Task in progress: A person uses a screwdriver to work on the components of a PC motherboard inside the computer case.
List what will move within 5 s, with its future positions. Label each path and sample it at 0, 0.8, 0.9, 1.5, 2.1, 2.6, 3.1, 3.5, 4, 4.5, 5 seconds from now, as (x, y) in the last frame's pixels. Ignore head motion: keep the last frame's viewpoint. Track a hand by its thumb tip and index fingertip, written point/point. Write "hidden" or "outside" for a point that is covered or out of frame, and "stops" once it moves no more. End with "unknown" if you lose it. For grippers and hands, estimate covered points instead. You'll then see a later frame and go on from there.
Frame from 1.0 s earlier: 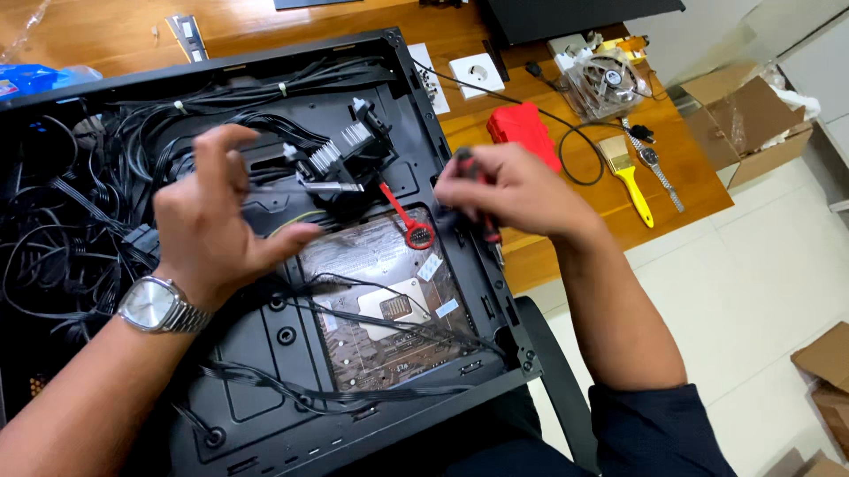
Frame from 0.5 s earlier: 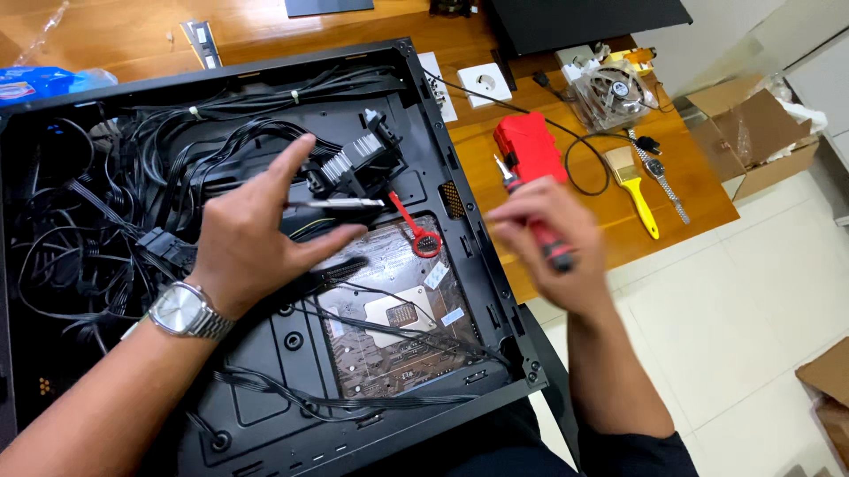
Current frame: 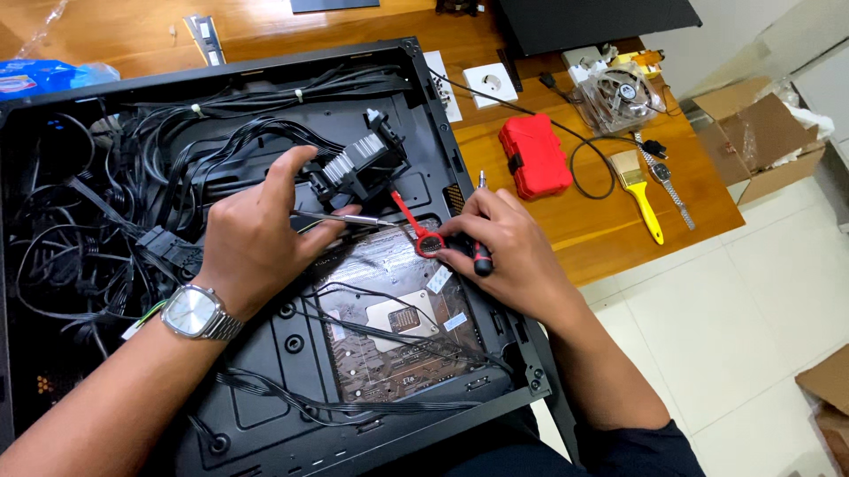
left hand: (350, 213)/(312, 154) (348, 205)/(315, 146) (347, 204)/(315, 145) (353, 207)/(309, 138) (342, 200)/(300, 153) (332, 186)/(299, 198) (334, 186)/(306, 190) (343, 194)/(312, 198) (347, 198)/(316, 168) (344, 194)/(315, 198) (340, 193)/(311, 195)
right hand: (436, 255)/(442, 232) (439, 252)/(444, 230) (439, 251)/(444, 231) (439, 260)/(446, 229) (435, 254)/(438, 230) (446, 243)/(443, 233) (439, 241)/(445, 233) (444, 244)/(450, 239) (443, 241)/(451, 237) stops

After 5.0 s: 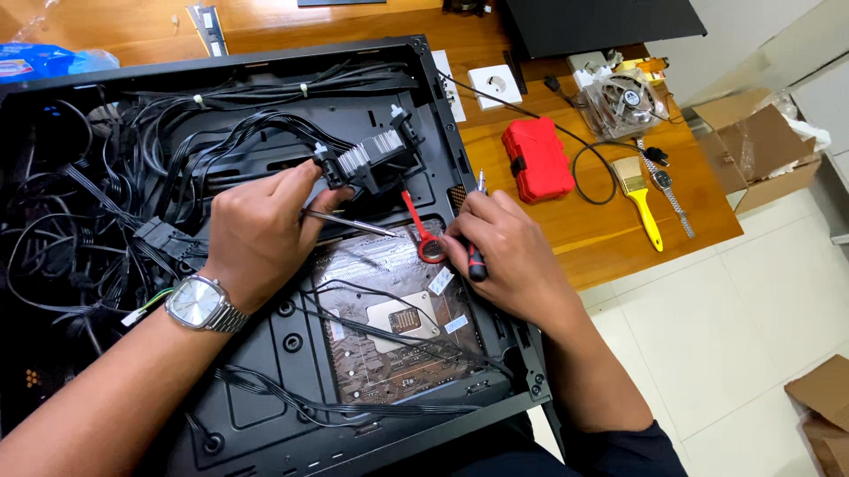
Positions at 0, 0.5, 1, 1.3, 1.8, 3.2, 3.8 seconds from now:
thin silver screwdriver: (349, 223) (348, 233) (346, 242) (351, 247) (348, 245) (342, 257) (338, 240)
CPU cooler with finned heatsink: (371, 158) (372, 162) (372, 168) (373, 170) (370, 168) (368, 176) (364, 174)
left hand: (341, 191)/(312, 192) (344, 199)/(318, 181) (359, 211)/(320, 195) (352, 210)/(317, 201) (357, 209)/(319, 186) (340, 217)/(314, 208) (372, 252)/(320, 161)
right hand: (442, 239)/(459, 241) (439, 239)/(459, 239) (448, 230)/(454, 227) (449, 245)/(450, 229) (436, 252)/(442, 224) (427, 255)/(432, 230) (432, 270)/(434, 224)

